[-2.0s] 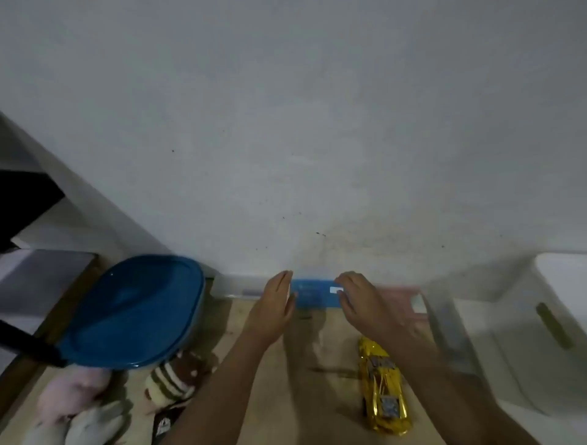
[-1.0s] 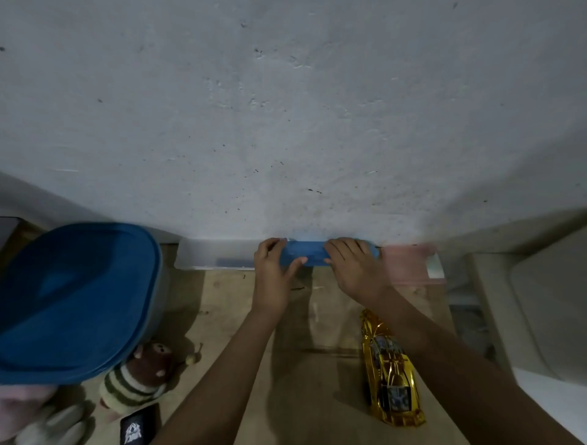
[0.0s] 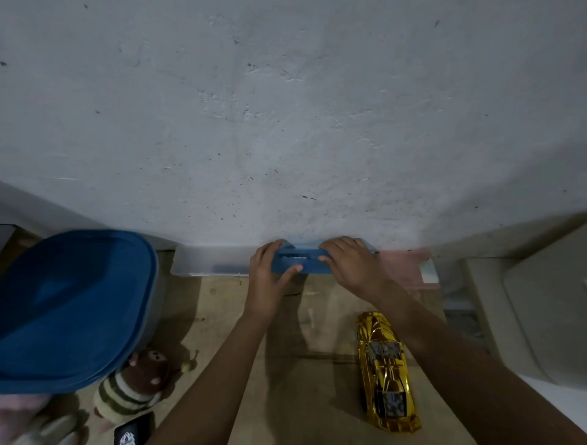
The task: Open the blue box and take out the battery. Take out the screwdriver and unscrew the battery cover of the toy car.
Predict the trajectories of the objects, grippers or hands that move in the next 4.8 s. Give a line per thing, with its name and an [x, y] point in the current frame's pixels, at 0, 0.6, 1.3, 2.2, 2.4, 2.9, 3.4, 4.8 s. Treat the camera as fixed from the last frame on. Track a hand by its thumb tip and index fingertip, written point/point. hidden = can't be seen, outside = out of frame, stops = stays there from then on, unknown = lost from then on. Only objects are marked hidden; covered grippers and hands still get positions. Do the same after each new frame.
blue plastic box: [319, 260] [325, 269] [327, 269] [323, 266] stops
bunch of blue and white batteries: hidden [298, 272] [287, 271] [293, 278] [303, 289] [366, 273] [332, 283] [328, 289]
left hand: [299, 262]/[283, 237] [282, 250]/[284, 242] [287, 257]/[285, 241] [285, 255]/[289, 243] [283, 260]/[290, 249] [298, 276]/[310, 252] [292, 301]/[306, 274] [199, 280]/[171, 261]
right hand: [322, 255]/[324, 255] [349, 248]/[343, 246] [290, 280]/[292, 258] [282, 279]/[291, 272] [288, 287]/[298, 285] [367, 247]/[356, 262] [325, 281]/[329, 287] [224, 296]/[215, 269]

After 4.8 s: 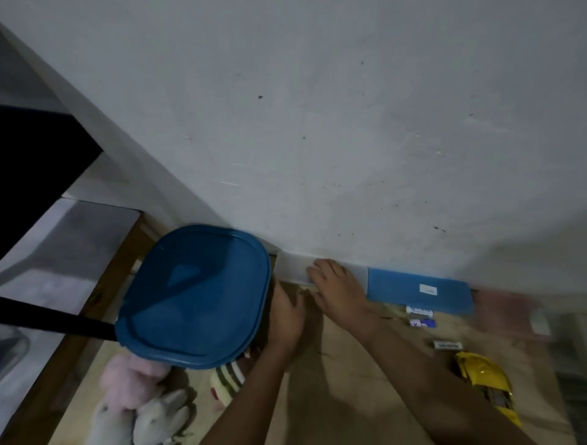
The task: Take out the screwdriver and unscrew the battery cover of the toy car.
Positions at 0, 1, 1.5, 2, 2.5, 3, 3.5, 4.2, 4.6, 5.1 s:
clear plastic box: [310, 271] [310, 267] [310, 277] [317, 274] [319, 276] [312, 285] stops
black-handled screwdriver: hidden hidden [316, 277] [318, 283] [333, 281] outside outside outside stops
gold toy car: [489, 387] [489, 387] [489, 387] [489, 387] [489, 387] [489, 387] [511, 426] [515, 412] [534, 408] outside
left hand: [299, 288]/[275, 265] [286, 267]/[277, 257] [282, 269]/[266, 266] [292, 289]/[274, 274] [292, 294]/[277, 272] [447, 352]/[438, 330] outside/[478, 364] [532, 443]/[505, 375] outside/[523, 352] outside/[585, 326]
right hand: [318, 306]/[312, 279] [323, 286]/[317, 264] [320, 263]/[318, 259] [327, 281]/[326, 281] [341, 283]/[343, 282] [576, 426]/outside outside [525, 382]/[492, 354] [522, 334]/[513, 283] outside

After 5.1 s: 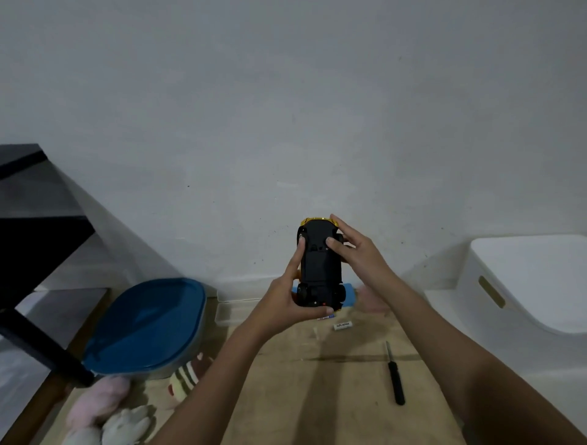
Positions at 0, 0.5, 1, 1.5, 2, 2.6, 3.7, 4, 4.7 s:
black-handled screwdriver: [395, 376] [395, 376] [395, 376] [399, 374] [344, 287] [313, 245] [314, 240] [303, 239] [303, 235]
gold toy car: [320, 263] [324, 262] [331, 265] [310, 320] [287, 291] [275, 255] stops
left hand: [334, 310]/[303, 234] [337, 306]/[326, 243] [339, 305]/[330, 252] [317, 360]/[314, 309] [301, 333]/[287, 284] [297, 293]/[274, 246] [299, 288]/[280, 243] stops
right hand: [325, 236]/[329, 211] [331, 235]/[333, 213] [337, 237]/[337, 221] [383, 357]/[397, 355] [342, 296]/[346, 292] [313, 249]/[310, 242] [312, 246]/[310, 238] [304, 233]/[308, 237] [306, 223]/[312, 232]

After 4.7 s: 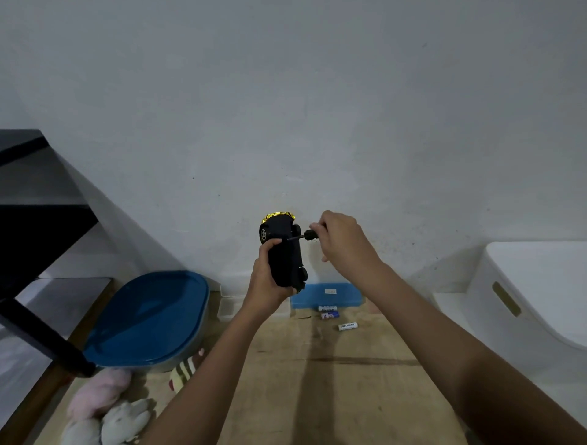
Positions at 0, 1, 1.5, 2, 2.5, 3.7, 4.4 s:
black-handled screwdriver: [310, 235] [307, 228] [302, 233] [304, 231] [302, 232] [293, 238] [294, 237]
left hand: [303, 288]/[285, 241] [303, 285]/[284, 240] [301, 281]/[281, 235] [301, 288]/[280, 240] [294, 278]/[278, 241] [292, 282]/[279, 243] [291, 285]/[275, 248]
right hand: [313, 220]/[319, 229] [302, 219]/[309, 214] [306, 214]/[317, 224] [324, 233]/[308, 219] [320, 231]/[309, 225] [305, 227]/[293, 228] [312, 232]/[301, 236]

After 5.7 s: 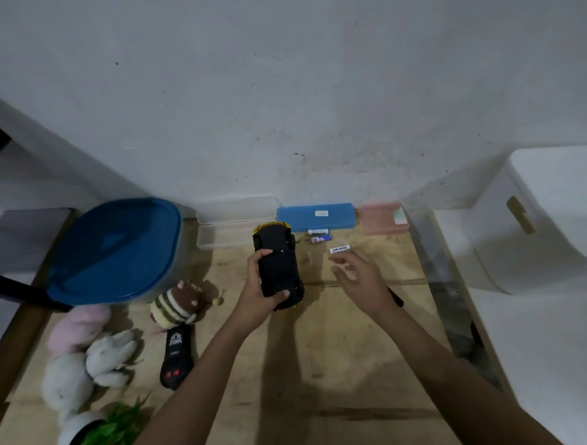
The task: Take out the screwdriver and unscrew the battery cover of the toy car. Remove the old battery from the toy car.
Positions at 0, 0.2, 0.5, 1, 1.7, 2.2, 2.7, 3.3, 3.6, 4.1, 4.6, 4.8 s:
gold toy car: [278, 265] [274, 259] [267, 260] [250, 272] [255, 258] [249, 234] [247, 230] [245, 226] [239, 225] [239, 223] [253, 224] [254, 225]
black battery cover: [280, 267] [280, 267] [267, 263] [280, 236] [322, 301] stops
blue AA battery: hidden hidden hidden [238, 260] [238, 260] [238, 260] [233, 225] [224, 220] [274, 196] hidden hidden hidden
blue AA battery: hidden hidden hidden [231, 235] [231, 235] [231, 235] [231, 235] [231, 235] [231, 235] [234, 230] [246, 234] [247, 236]
left hand: [285, 294]/[274, 256] [284, 289]/[271, 252] [276, 290]/[263, 249] [260, 300]/[244, 256] [271, 287]/[245, 237] [268, 265]/[240, 215] [266, 261]/[236, 211] [269, 257]/[233, 203] [264, 255]/[223, 201] [268, 258]/[232, 200] [274, 262]/[247, 202] [277, 265]/[249, 203]
right hand: [333, 267]/[326, 258] [294, 260]/[286, 240] [279, 252]/[279, 245] [298, 229]/[301, 227] [277, 256]/[269, 241] [264, 237]/[258, 217] [264, 228]/[257, 217] [248, 207]/[245, 198] [296, 183]/[290, 175] [238, 225]/[260, 204] [245, 226]/[275, 214] [247, 228]/[276, 216]

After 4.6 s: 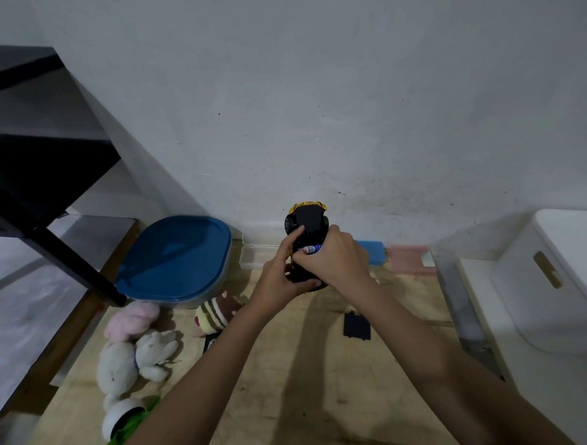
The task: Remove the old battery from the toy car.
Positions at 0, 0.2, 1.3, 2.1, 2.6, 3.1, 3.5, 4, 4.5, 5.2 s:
gold toy car: [306, 246] [308, 247] [302, 243] [305, 233] [304, 229] [307, 229] [306, 227] [314, 229] [314, 242] [293, 295]
blue AA battery: hidden hidden [345, 237] hidden hidden [355, 236] [346, 236] [372, 246] [387, 269] [401, 312]
blue AA battery: [310, 250] [311, 251] [346, 220] hidden hidden [349, 233] [338, 232] [381, 217] [378, 271] [403, 284]
blue AA battery: [302, 252] [302, 252] [302, 252] [309, 242] [310, 238] [313, 238] [312, 233] [361, 224] [370, 272] [398, 300]
left hand: [320, 281]/[306, 227] [322, 285]/[306, 228] [313, 276]/[295, 219] [320, 268]/[297, 211] [320, 263]/[295, 206] [321, 262]/[297, 205] [321, 261]/[297, 205] [328, 263]/[304, 207] [325, 272]/[305, 219] [307, 321]/[293, 279]
right hand: [299, 247]/[324, 240] [300, 249]/[325, 242] [341, 216]/[339, 224] [328, 234]/[322, 236] [334, 232]/[322, 236] [323, 238]/[325, 230] [317, 230]/[317, 222] [365, 203]/[359, 213] [368, 246]/[377, 254] [382, 273]/[381, 288]

